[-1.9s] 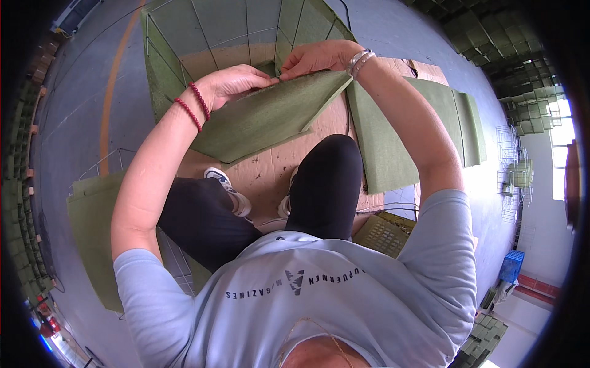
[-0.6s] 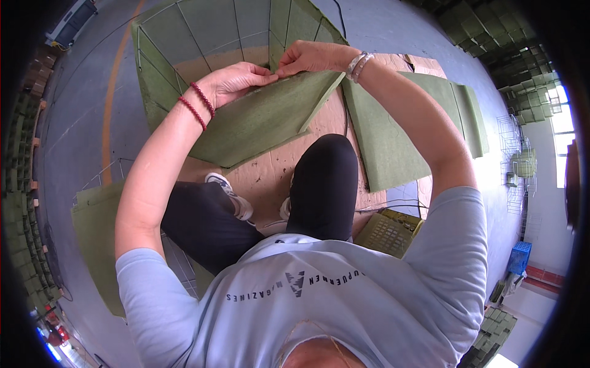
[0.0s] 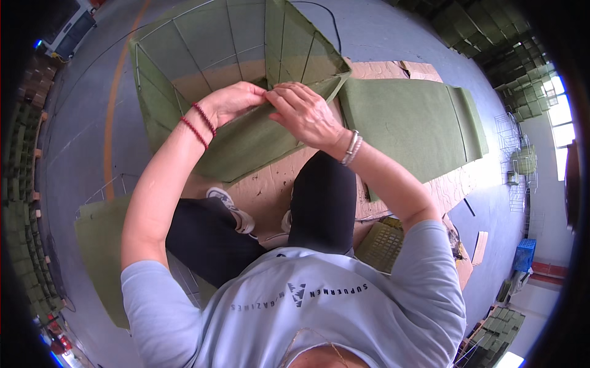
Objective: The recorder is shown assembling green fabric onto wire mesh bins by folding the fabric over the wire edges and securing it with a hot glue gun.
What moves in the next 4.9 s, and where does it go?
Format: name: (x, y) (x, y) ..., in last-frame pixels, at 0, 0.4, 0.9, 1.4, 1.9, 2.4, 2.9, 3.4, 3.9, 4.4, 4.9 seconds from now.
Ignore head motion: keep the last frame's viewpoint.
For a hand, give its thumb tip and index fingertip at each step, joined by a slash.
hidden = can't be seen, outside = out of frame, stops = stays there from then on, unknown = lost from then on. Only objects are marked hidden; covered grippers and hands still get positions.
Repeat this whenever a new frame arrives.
wire bin covered in green mesh fabric: (235, 83) (234, 74) (233, 72) (230, 73) (230, 75) (234, 75) (241, 84) (246, 88) (247, 89) (245, 91) (244, 85)
left hand: (267, 100)/(275, 104) (260, 103)/(257, 95) (258, 108)/(254, 107) (261, 111)/(254, 112) (262, 112)/(255, 109) (259, 121)/(256, 113) (266, 141)/(262, 129) (265, 137)/(259, 127) (267, 147)/(262, 135) (265, 134)/(262, 130) (261, 123)/(257, 118)
right hand: (266, 114)/(271, 98) (256, 107)/(276, 106) (343, 80)/(342, 65) (342, 86)/(339, 77) (351, 85)/(350, 72) (352, 82)/(346, 75) (352, 97)/(346, 86) (357, 101)/(348, 90) (351, 110)/(344, 91) (355, 100)/(352, 88) (342, 92)/(338, 81)

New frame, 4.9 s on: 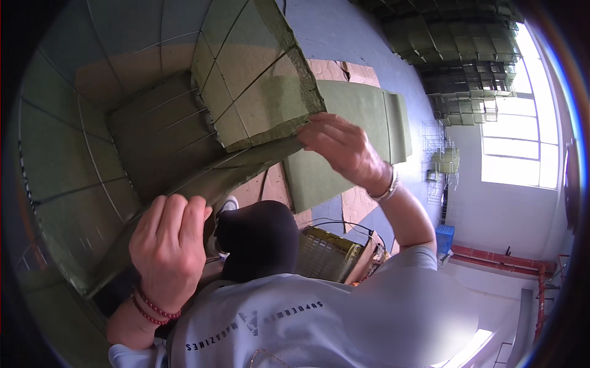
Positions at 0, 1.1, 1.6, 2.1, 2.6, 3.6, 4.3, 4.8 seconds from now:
wire bin covered in green mesh fabric: (171, 133) (148, 115) (151, 127) (152, 129) (139, 150) (143, 142) (156, 103) (166, 87)
left hand: (203, 209)/(198, 207) (245, 154)/(238, 148) (224, 184)/(238, 167) (229, 158)/(226, 148) (160, 230)/(158, 220) (129, 245)/(127, 248) (226, 193)/(231, 177) (178, 182)/(189, 170)
right hand: (308, 149)/(308, 135) (255, 152)/(252, 139) (254, 167)/(253, 148) (247, 149)/(242, 140) (220, 188)/(212, 170) (164, 221)/(164, 200) (271, 108)/(270, 97) (217, 192)/(211, 170)

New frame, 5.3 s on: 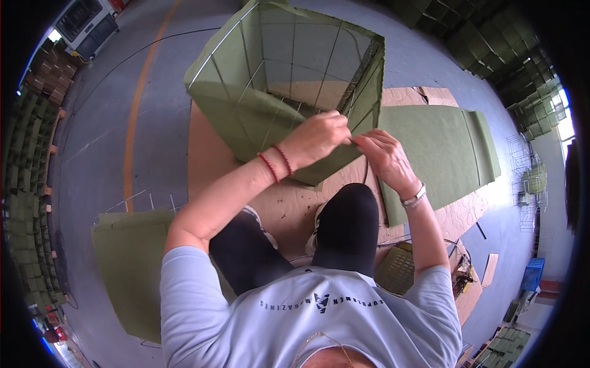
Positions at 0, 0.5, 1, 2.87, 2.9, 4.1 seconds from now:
wire bin covered in green mesh fabric: (290, 90) (299, 99) (293, 94) (295, 100) (295, 100) (303, 97)
left hand: (347, 145)/(341, 141) (311, 95)/(317, 87) (316, 157)/(306, 129) (302, 124)/(280, 126) (306, 123)/(279, 128) (324, 119)/(318, 123)
right hand: (362, 151)/(360, 145) (344, 145)/(345, 128) (320, 137)/(323, 133) (333, 113)/(329, 112) (335, 123)/(332, 120) (320, 139)/(329, 116)

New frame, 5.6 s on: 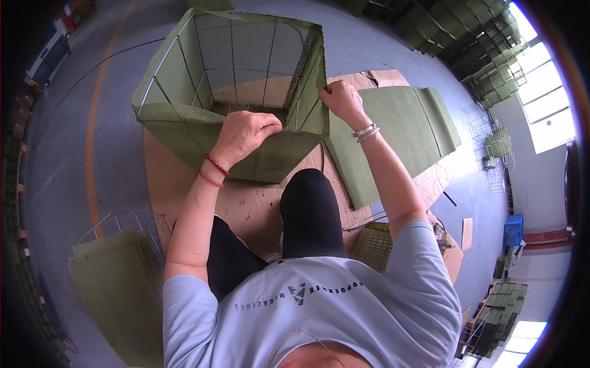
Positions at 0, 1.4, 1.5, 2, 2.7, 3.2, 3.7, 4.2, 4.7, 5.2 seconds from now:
wire bin covered in green mesh fabric: (240, 97) (239, 88) (240, 89) (251, 91) (246, 92) (257, 89) (260, 81) (255, 84) (241, 100) (262, 88)
left hand: (279, 127)/(277, 126) (274, 132)/(264, 130) (277, 131)/(266, 131) (311, 127)/(300, 129) (277, 142)/(267, 125) (249, 64)/(236, 65) (265, 23)/(257, 21) (238, 3)/(227, 7) (178, 9)/(161, 21) outside
right hand: (320, 91)/(330, 98) (325, 87)/(329, 90) (330, 77)/(338, 86) (337, 72)/(347, 78) (322, 119)/(330, 104) (299, 138)/(323, 136) (304, 147)/(316, 134) (322, 134)/(329, 121) (338, 93)/(336, 69) (367, 141)/(377, 131)

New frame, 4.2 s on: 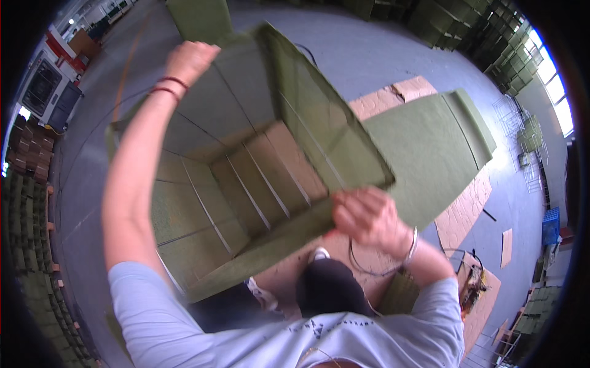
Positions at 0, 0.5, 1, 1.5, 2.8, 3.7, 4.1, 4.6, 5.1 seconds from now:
wire bin covered in green mesh fabric: (249, 166) (235, 191) (267, 153) (271, 142) (314, 196) (306, 200) stops
orange hot glue gun: (460, 321) (460, 321) (460, 321) (453, 321) (382, 247) (398, 232) (401, 224) (398, 233) (400, 230)
left hand: (215, 49)/(205, 56) (125, 101)/(117, 116) (174, 63)/(174, 48) (173, 46)/(174, 30) (270, 38)/(264, 44) (274, 46)/(267, 57) (283, 45)/(276, 55) (275, 42)/(269, 54) (272, 47)/(267, 57)
right hand: (336, 225)/(345, 210) (358, 147)/(353, 119) (398, 199)/(409, 185) (452, 302)/(444, 308) (375, 250)/(377, 240) (393, 229)/(396, 223) (395, 224)/(400, 217) (395, 235)/(399, 227) (397, 228)/(401, 221)

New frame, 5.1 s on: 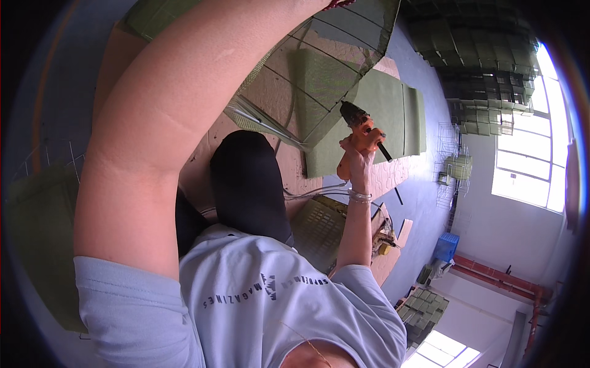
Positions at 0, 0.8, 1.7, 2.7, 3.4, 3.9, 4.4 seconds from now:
wire bin covered in green mesh fabric: (300, 64) (296, 66) (294, 63) (291, 63) (289, 59) (285, 61) (283, 59)
orange hot glue gun: (362, 132) (363, 131) (360, 136) (358, 136) (356, 141) (354, 144) (351, 148)
right hand: (346, 140)/(350, 137) (348, 141)/(351, 138) (345, 151)/(349, 145) (343, 151)/(346, 145) (342, 156)/(345, 150) (339, 160)/(343, 154) (336, 164)/(340, 155)

